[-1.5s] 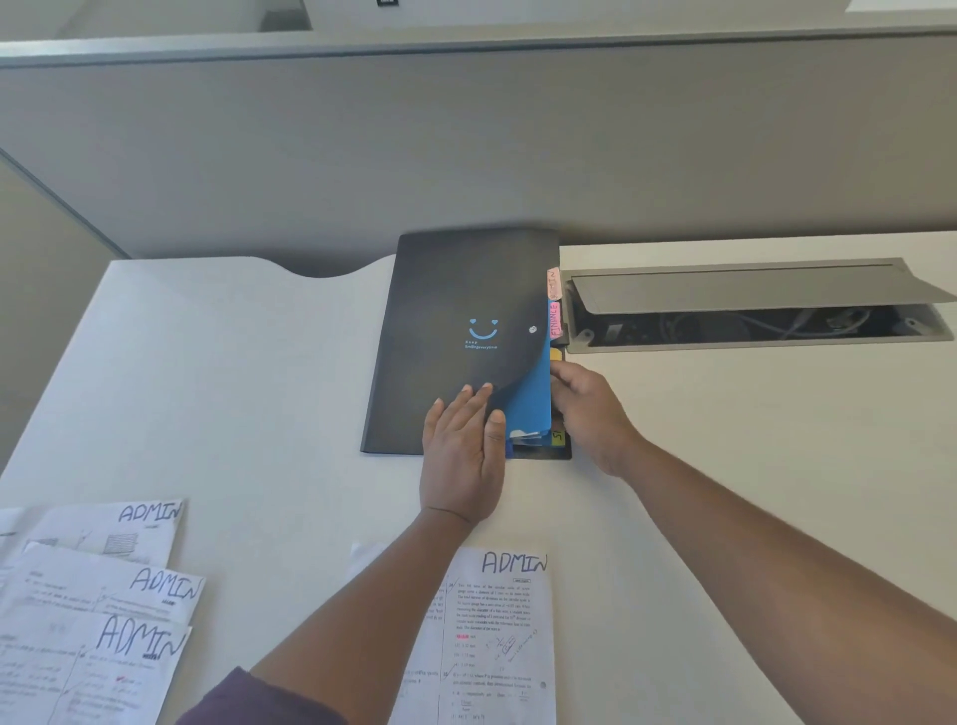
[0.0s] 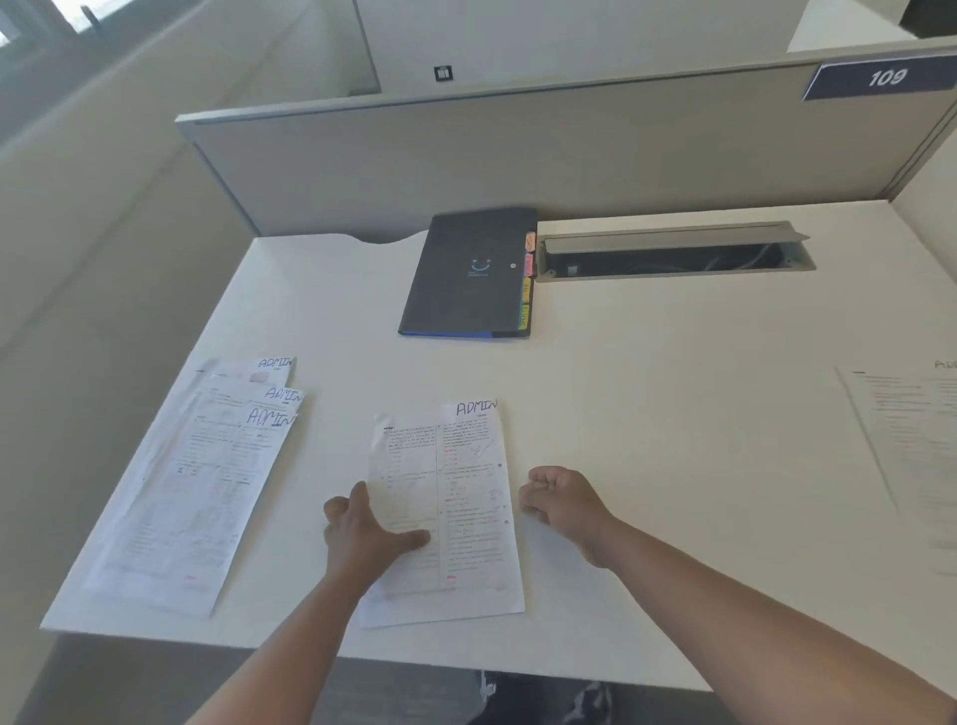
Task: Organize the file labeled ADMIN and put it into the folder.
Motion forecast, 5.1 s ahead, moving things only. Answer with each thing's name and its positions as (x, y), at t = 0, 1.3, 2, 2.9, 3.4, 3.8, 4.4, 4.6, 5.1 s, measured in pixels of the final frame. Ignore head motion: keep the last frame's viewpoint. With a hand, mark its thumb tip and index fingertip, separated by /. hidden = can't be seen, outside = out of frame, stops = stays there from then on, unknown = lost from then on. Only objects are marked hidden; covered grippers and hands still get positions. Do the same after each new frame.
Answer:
printed paper labeled ADMIN: (441, 511) (301, 472) (311, 451) (506, 444) (641, 467) (638, 467) (639, 476) (636, 476) (644, 471)
printed paper labeled ADMIN: (191, 508) (191, 508) (270, 522) (423, 531) (529, 480) (539, 505) (528, 505) (526, 497) (505, 388)
pair of printed papers labeled ADMIN: (224, 396) (224, 396) (221, 396) (398, 383) (563, 358) (569, 357) (588, 360) stops
left hand: (429, 538)/(368, 496) (181, 486)/(171, 479) (185, 488)/(138, 474) (364, 500)/(373, 488) (534, 467)/(539, 456) (560, 469)/(528, 438) (561, 483)/(542, 473) (568, 471)/(566, 476) (495, 376)/(503, 369)
right hand: (527, 503)/(531, 489) (347, 460)/(338, 471) (347, 449)/(343, 459) (574, 462)/(561, 465) (715, 479)/(701, 488) (716, 477)/(703, 487) (712, 480)/(699, 488) (712, 481)/(699, 485) (721, 484)/(704, 480)

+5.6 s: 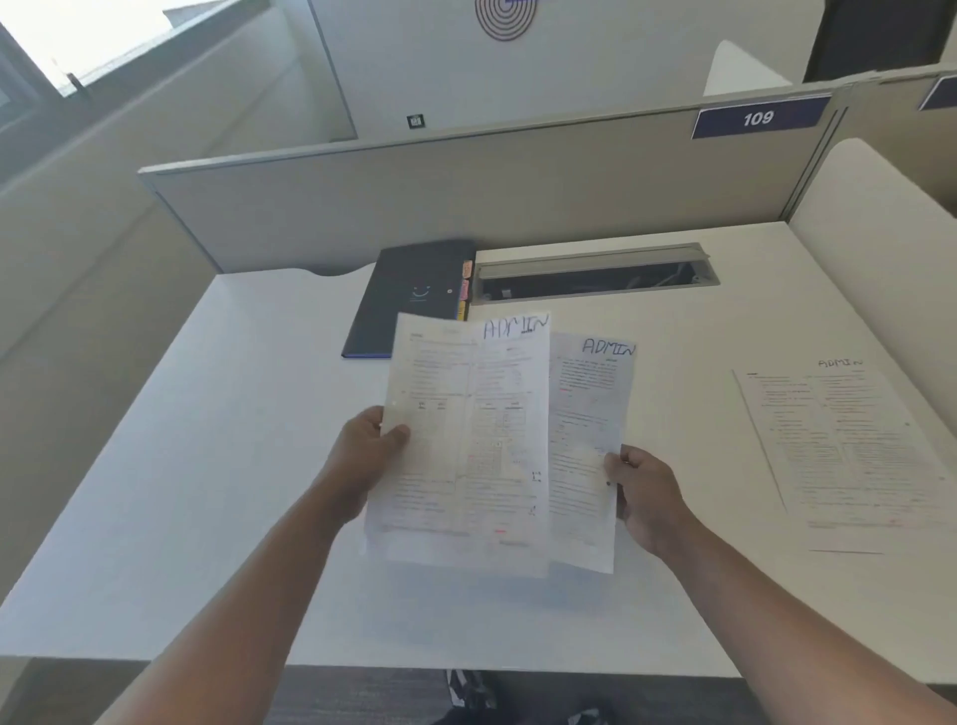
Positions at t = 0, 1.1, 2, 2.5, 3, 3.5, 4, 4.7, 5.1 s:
printed paper labeled ADMIN: (464, 442) (497, 418) (480, 474) (477, 477) (468, 471) (465, 472) (422, 484) hidden hidden
pair of printed papers labeled ADMIN: (497, 370) (497, 370) (497, 370) (551, 434) (562, 434) (612, 373) (522, 482) (498, 511) (503, 509)
left hand: (403, 430)/(410, 427) (430, 453)/(445, 418) (429, 478)/(437, 466) (429, 480)/(435, 471) (428, 480)/(432, 471) (429, 480)/(431, 472) (426, 472)/(433, 470) (421, 466)/(433, 474) (413, 451)/(433, 471)
right hand: (606, 461)/(591, 455) (569, 452)/(545, 434) (564, 437)/(567, 429) (561, 463)/(568, 467) (619, 461)/(610, 473) (693, 406)/(688, 428) (589, 477)/(583, 493) (558, 485)/(553, 497) (573, 484)/(572, 495)

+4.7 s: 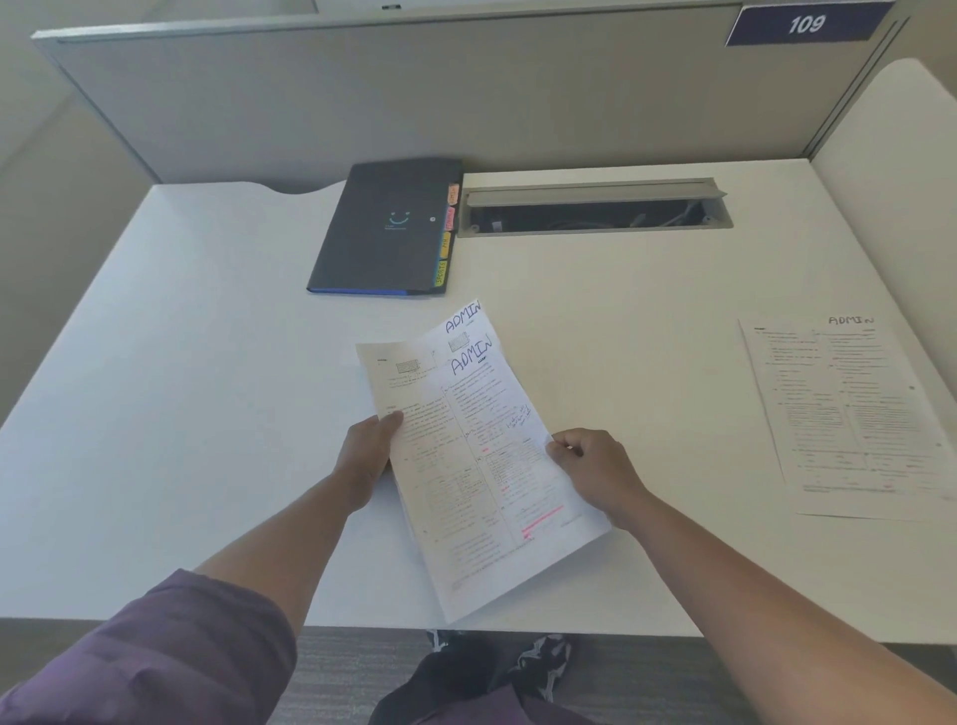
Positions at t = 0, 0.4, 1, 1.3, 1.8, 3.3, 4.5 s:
pair of printed papers labeled ADMIN: (481, 466) (487, 465) (495, 423) (467, 430) (485, 408) (669, 413) hidden
printed paper labeled ADMIN: (846, 414) (846, 414) (846, 414) (846, 414) (846, 414) (831, 404) (633, 321)
left hand: (399, 418)/(413, 427) (390, 402)/(412, 424) (413, 402)/(412, 431) (418, 432)/(419, 428) (437, 411)/(447, 402) (611, 417)/(620, 407) (566, 317)/(597, 319)
right hand: (550, 444)/(543, 456) (566, 443)/(565, 455) (582, 411)/(558, 409) (551, 413)/(529, 408) (556, 387)/(564, 386) (943, 435)/(915, 426) (708, 352)/(694, 331)

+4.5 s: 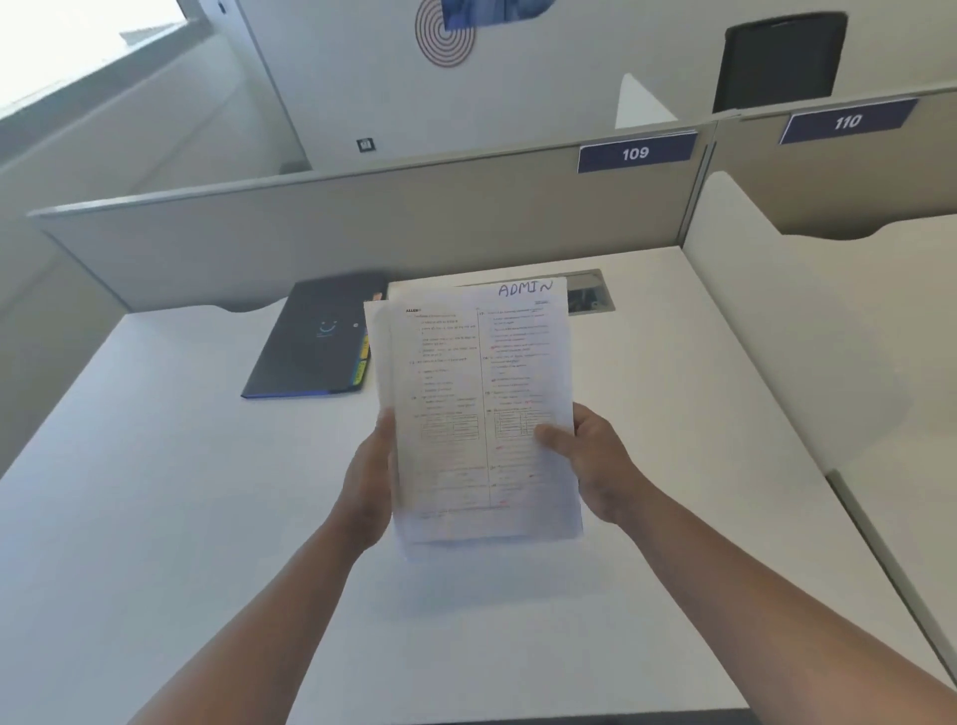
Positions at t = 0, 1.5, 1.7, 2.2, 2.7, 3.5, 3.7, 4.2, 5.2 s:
printed paper labeled ADMIN: (481, 410) (302, 430) (309, 425) (337, 423) (308, 395) (306, 415) (323, 431) (332, 430) (343, 431)
left hand: (403, 415)/(437, 413) (228, 394)/(276, 409) (233, 402)/(280, 410) (309, 428)/(314, 425) (300, 421)/(295, 400) (244, 409)/(251, 399) (254, 445)/(272, 431) (262, 456)/(274, 438) (265, 428)/(270, 437)
right hand: (538, 433)/(529, 414) (385, 453)/(374, 436) (386, 461)/(373, 438) (386, 453)/(390, 438) (359, 463)/(367, 439) (406, 439)/(393, 426) (407, 469)/(396, 453) (414, 485)/(403, 468) (409, 472)/(406, 458)

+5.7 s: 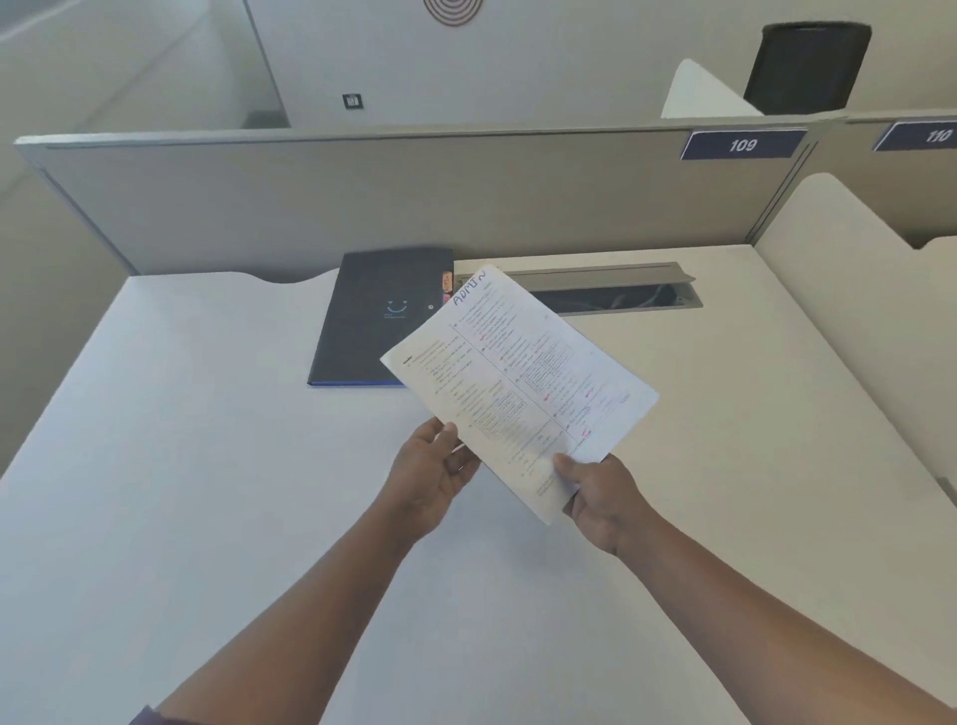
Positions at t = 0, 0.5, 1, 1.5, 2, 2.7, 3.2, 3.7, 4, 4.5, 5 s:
black folder with smiley logo and colored tabs: (383, 314) (383, 314) (383, 314) (383, 314) (383, 314) (389, 297) (386, 298) (379, 289) stops
printed paper labeled ADMIN: (519, 390) (469, 402) (429, 430) (477, 378) (514, 341) (516, 309) (509, 314) (497, 290) (477, 290) (446, 297) (441, 313)
left hand: (456, 426)/(471, 414) (425, 427)/(437, 413) (372, 425)/(388, 424) (351, 409)/(360, 409) (416, 389)/(385, 352) (399, 359)/(397, 348) (406, 360)/(398, 352) (383, 351)/(387, 378) (384, 350)/(391, 377) (388, 353)/(394, 369) (401, 356)/(402, 336)
right hand: (552, 462)/(549, 434) (547, 451)/(539, 426) (490, 455)/(476, 447) (524, 418)/(514, 406) (550, 380)/(544, 370) (545, 348)/(539, 333) (541, 348)/(534, 332) (532, 322)/(522, 306) (519, 314)/(505, 298) (486, 311)/(471, 301) (451, 319)/(456, 321)

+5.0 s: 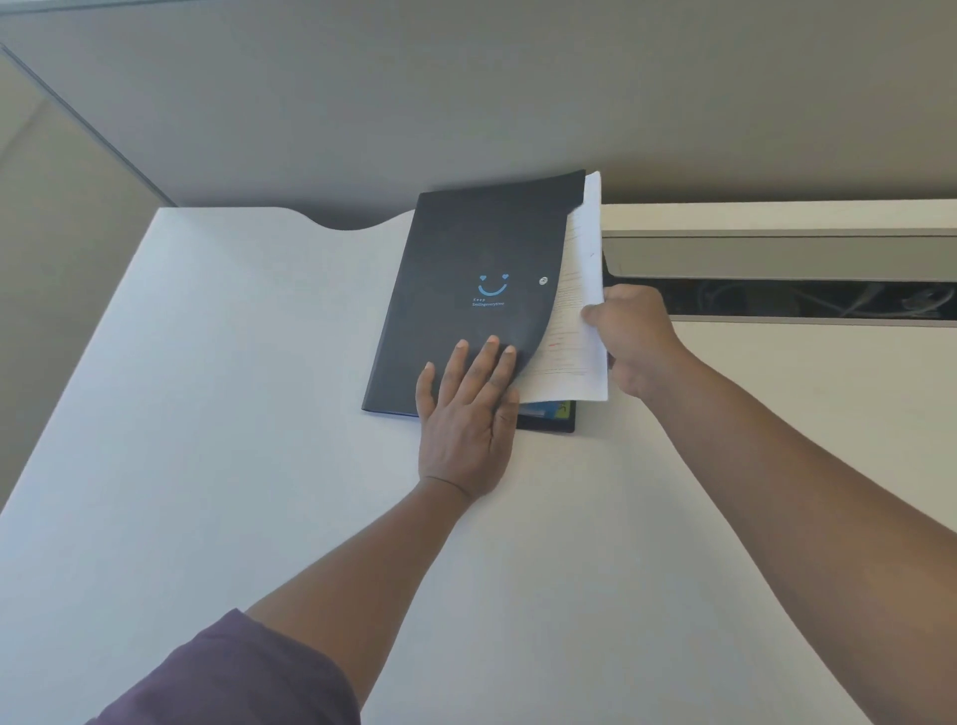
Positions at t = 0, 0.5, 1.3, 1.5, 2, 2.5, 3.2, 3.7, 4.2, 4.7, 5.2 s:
black folder with smiley logo and colored tabs: (476, 297) (479, 302) (475, 303) (477, 304) (478, 306) (477, 310) (475, 308) (477, 307) (477, 316) (502, 471) (624, 623)
printed paper labeled ADMIN: (570, 311) (537, 386) (534, 383) (537, 386) (535, 394) hidden hidden hidden hidden hidden hidden
left hand: (502, 389)/(504, 348) (506, 391)/(510, 351) (505, 388)/(509, 351) (509, 388)/(509, 351) (511, 393)/(514, 354) (548, 418)/(518, 376) (564, 431)/(506, 350) (564, 431)/(505, 350) (558, 426)/(502, 354) (579, 600)/(540, 528) outside/(640, 718)
right hand: (586, 327)/(591, 323) (545, 334)/(522, 322) (530, 324)/(511, 316) (535, 333)/(523, 319) (533, 361)/(523, 350) (592, 376)/(594, 359) (585, 325)/(580, 313) (573, 320)/(575, 294) (579, 328)/(579, 306) (620, 464)/(615, 441) (769, 622)/(759, 591)

